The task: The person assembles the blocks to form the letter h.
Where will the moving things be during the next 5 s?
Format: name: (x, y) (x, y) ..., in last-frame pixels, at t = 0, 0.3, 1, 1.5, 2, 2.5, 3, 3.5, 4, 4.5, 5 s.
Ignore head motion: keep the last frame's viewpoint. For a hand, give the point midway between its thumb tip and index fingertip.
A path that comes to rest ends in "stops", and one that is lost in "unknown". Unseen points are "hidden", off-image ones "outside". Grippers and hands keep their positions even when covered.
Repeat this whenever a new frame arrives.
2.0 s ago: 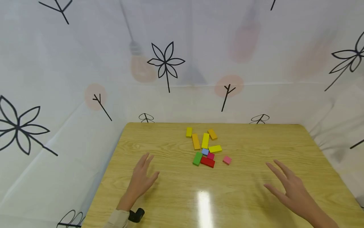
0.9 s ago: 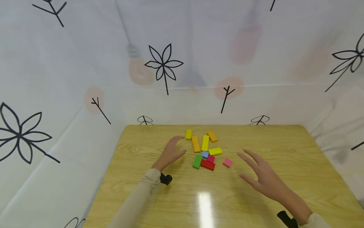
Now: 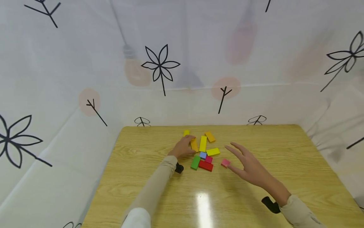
long orange block: (194, 145) (194, 145) (189, 145) (186, 153) (184, 168) (191, 186) (192, 200) (191, 213) stops
left hand: (201, 145) (202, 146) (196, 145) (193, 154) (191, 170) (199, 188) (200, 203) (200, 216) (198, 218) stops
right hand: (232, 157) (227, 152) (221, 144) (214, 143) (208, 142) (207, 141) (204, 144) (204, 144) (206, 144) (207, 141) (205, 144)

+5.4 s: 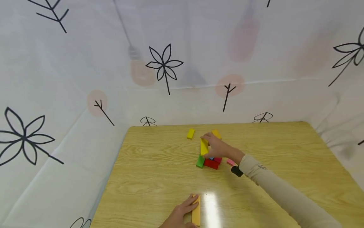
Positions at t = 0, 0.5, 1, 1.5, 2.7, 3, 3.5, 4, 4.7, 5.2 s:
long yellow block: (204, 147) (201, 154) (200, 162) (199, 170) (197, 180) stops
left hand: (203, 215) (203, 212) (203, 212) (204, 213) (204, 213) (203, 212) (203, 212) (203, 212) (204, 200) (206, 198)
right hand: (207, 148) (204, 155) (202, 163) (201, 171) (199, 181) (199, 182) (199, 183) (200, 185) (204, 169) (204, 160)

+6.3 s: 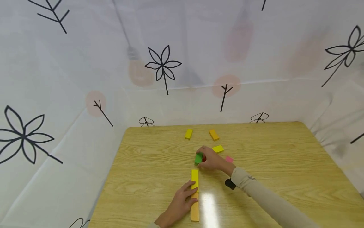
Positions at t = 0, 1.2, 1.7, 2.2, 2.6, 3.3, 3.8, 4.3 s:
green block: (198, 158) (195, 163) stops
right hand: (202, 160) (198, 164) (198, 165) (198, 166) (198, 166) (204, 159) (209, 153) (216, 151)

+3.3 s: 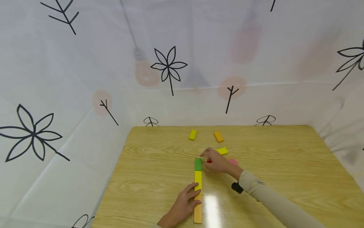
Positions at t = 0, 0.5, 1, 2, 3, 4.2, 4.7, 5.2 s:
medium yellow block: (222, 151) (222, 151) (222, 151) (220, 151) (224, 149) (210, 149) (203, 150) (200, 149)
right hand: (207, 161) (213, 155) (220, 153) (226, 149) (228, 149) (215, 150) (207, 150) (204, 149)

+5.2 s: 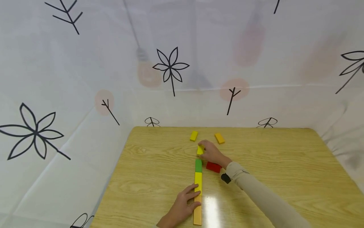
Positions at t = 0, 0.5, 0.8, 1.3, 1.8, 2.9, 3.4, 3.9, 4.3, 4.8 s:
right hand: (205, 150) (202, 154) (202, 155) (203, 155) (203, 155) (209, 152) (215, 158) (217, 167) (218, 172) (218, 175)

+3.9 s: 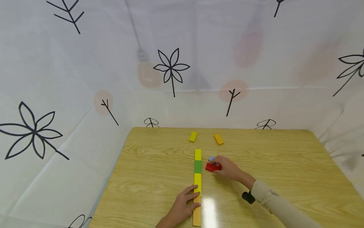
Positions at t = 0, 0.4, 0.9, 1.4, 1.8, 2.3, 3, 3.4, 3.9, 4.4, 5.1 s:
red rectangular block: (212, 167) (213, 171) (212, 174) (217, 179) (220, 185) (227, 199) (229, 211) (230, 216) stops
right hand: (217, 168) (218, 173) (217, 176) (222, 180) (226, 187) (232, 202) (233, 214) (233, 220) stops

